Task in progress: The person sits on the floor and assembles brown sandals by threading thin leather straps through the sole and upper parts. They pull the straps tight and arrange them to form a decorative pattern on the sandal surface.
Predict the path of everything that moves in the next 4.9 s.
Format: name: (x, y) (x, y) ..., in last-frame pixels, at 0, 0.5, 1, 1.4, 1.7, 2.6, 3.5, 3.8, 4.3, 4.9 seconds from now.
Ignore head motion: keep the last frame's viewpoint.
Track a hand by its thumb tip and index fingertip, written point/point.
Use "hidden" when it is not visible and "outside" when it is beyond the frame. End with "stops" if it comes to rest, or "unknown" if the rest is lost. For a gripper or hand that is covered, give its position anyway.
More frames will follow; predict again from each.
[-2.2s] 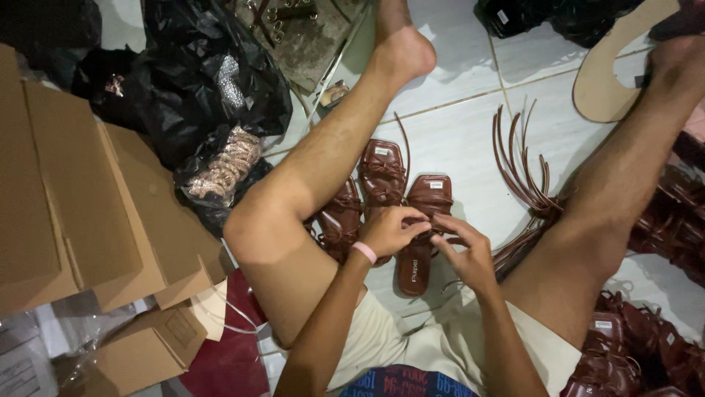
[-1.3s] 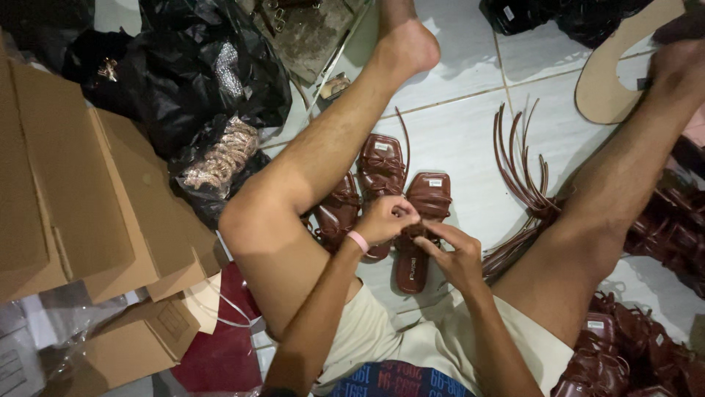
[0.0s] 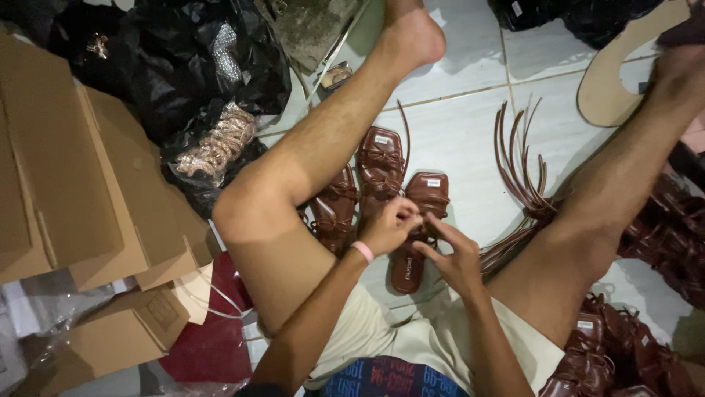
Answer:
left hand: (420, 222)/(415, 208) (425, 232)/(429, 223) (420, 231)/(424, 224) (425, 234)/(426, 222) (423, 231)/(425, 224) (427, 234)/(425, 215) (428, 234)/(425, 225) (425, 235)/(424, 215) (427, 234)/(423, 218) (424, 234)/(422, 207)
right hand: (421, 242)/(430, 219) (434, 237)/(435, 233) (430, 241)/(431, 240) (431, 239)/(429, 234) (432, 238)/(433, 241) (440, 233)/(434, 215) (434, 225)/(431, 223) (443, 220)/(439, 213) (438, 231)/(438, 223) (432, 235)/(435, 214)

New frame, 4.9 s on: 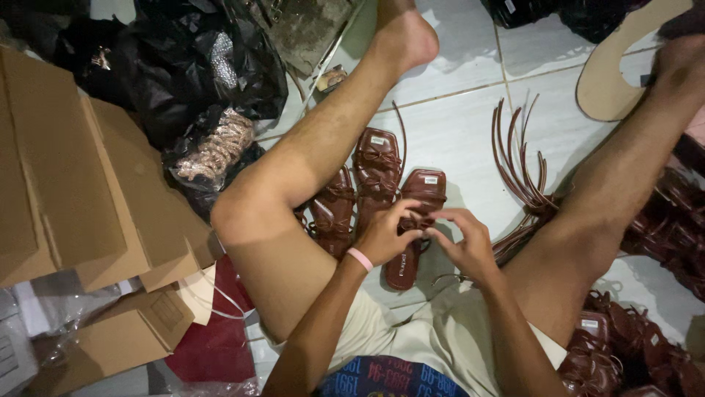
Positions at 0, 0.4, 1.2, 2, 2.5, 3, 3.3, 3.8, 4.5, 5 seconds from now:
left hand: (420, 231)/(417, 205) (411, 222)/(409, 201) (412, 215)/(408, 215) (422, 229)/(422, 215) (418, 228)/(421, 223) (421, 233)/(426, 214) (423, 233)/(421, 217) stops
right hand: (428, 233)/(430, 211) (415, 234)/(420, 216) (412, 229)/(415, 219) (431, 233)/(428, 229) (433, 233)/(433, 236) (444, 229)/(439, 209) (435, 230)/(426, 215) (435, 224)/(429, 213) (433, 230)/(433, 219) (430, 229)/(430, 220)

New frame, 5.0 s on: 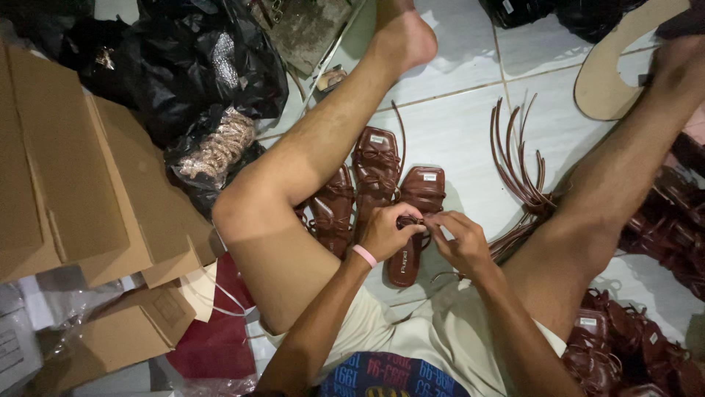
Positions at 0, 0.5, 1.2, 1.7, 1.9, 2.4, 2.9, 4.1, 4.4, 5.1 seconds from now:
thin brown leather strap: hidden hidden hidden hidden hidden hidden hidden (533, 157) (547, 164) (471, 186)
left hand: (421, 227)/(418, 217) (410, 223)/(410, 210) (412, 226)/(404, 216) (415, 227)/(410, 211) (416, 234)/(415, 204) (419, 221)/(424, 214) (427, 223)/(430, 209) (420, 185)/(420, 180) (426, 190)/(426, 184) (412, 188)/(417, 179)
right hand: (430, 228)/(429, 219) (433, 238)/(433, 208) (443, 220)/(441, 198) (442, 216)/(438, 199) (440, 217)/(438, 200) (439, 220)/(430, 207) (460, 211)/(454, 199) (530, 169)/(532, 166) (540, 175)/(531, 166) (481, 188)/(474, 182)

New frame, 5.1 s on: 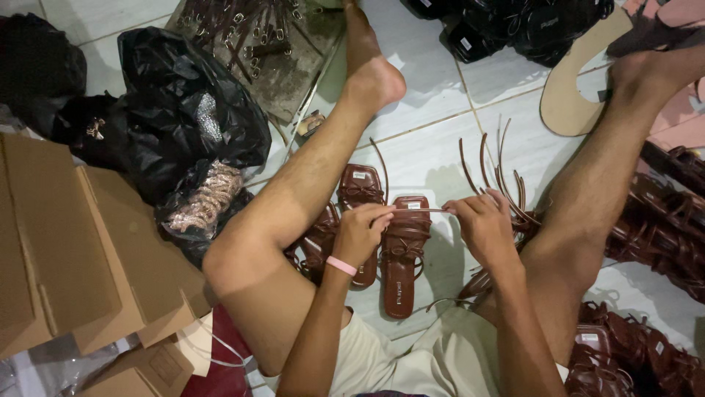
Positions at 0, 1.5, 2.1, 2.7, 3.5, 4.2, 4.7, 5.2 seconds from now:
brown strappy sandal: (404, 256) (403, 254) (406, 260) (408, 271) (406, 262) stops
thin brown leather strap: (446, 210) (441, 171) (424, 171) (428, 232) (425, 239) (430, 257) (410, 242) (406, 238)
left hand: (390, 217)/(394, 208) (394, 228)/(402, 229) (401, 241)/(413, 239) (411, 238)/(413, 235) (415, 234)/(416, 228) (412, 226)/(406, 223) stops
right hand: (457, 211)/(449, 205) (441, 175)/(442, 174) (419, 199)/(417, 191) (433, 229)/(419, 227) (425, 249)/(424, 231) (436, 296)/(434, 287) (404, 251)/(409, 249) (392, 249)/(394, 250)

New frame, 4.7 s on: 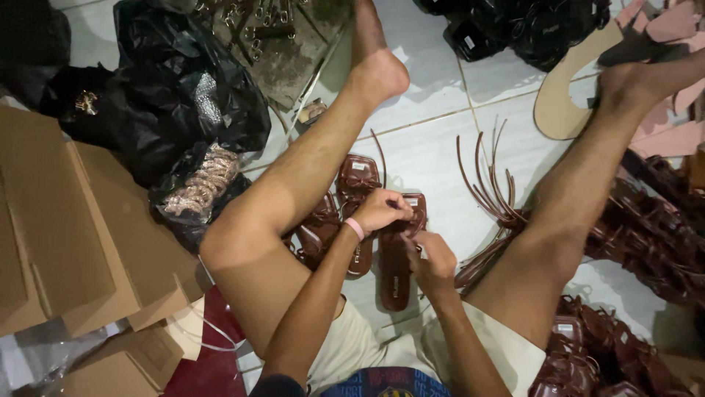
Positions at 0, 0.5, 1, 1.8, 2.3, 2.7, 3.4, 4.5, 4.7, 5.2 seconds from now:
thin brown leather strap: (412, 232) (408, 228) (409, 224) (427, 228) (428, 254) (430, 256) (445, 241) (448, 257) (448, 257) (443, 262)
left hand: (409, 215)/(406, 215) (410, 215)/(405, 214) (411, 213)/(408, 213) (408, 213)/(407, 211) (407, 211)/(406, 209) (408, 216)/(407, 204) (407, 230)/(409, 210) (410, 239)/(415, 225) stops
right hand: (408, 240)/(413, 237) (397, 237)/(399, 238) (402, 229)/(405, 228) (435, 231)/(434, 232) (447, 288)/(442, 290) (449, 285)/(443, 288) (424, 241)/(421, 231) (423, 243)/(418, 238) (424, 245)/(417, 244) (425, 253)/(418, 250)

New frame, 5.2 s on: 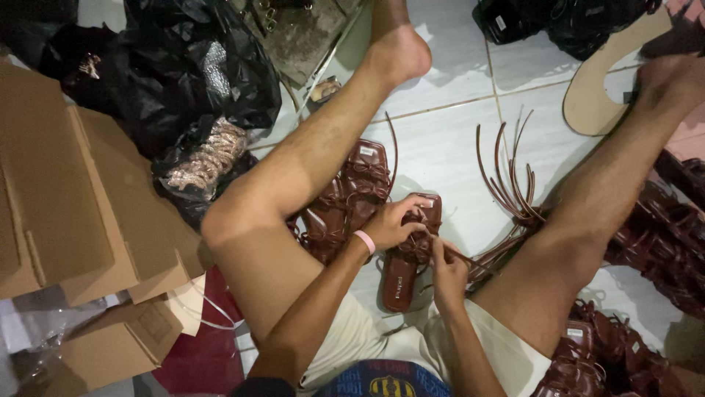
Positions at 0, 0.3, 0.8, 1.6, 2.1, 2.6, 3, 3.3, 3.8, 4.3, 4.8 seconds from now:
thin brown leather strap: (455, 251) (465, 252) (472, 248) (467, 255) (469, 246) (470, 241) (464, 247) (445, 247) (473, 248) (469, 241) (473, 249)
left hand: (423, 226)/(428, 210) (424, 224)/(431, 215) (422, 233)/(425, 215) (424, 233)/(424, 218) (424, 232)/(425, 226) (422, 227)/(423, 224) (412, 226)/(414, 210) (418, 240)/(422, 219) (425, 234)/(424, 218) stops
right hand: (437, 241)/(429, 238) (441, 237)/(434, 235) (446, 236)/(435, 235) (441, 235)/(431, 233) (445, 236)/(437, 240) (442, 237)/(439, 250) (435, 243)/(430, 244) (456, 243)/(445, 229) (454, 243)/(462, 225) (484, 240)/(479, 234) (439, 237)/(442, 228)

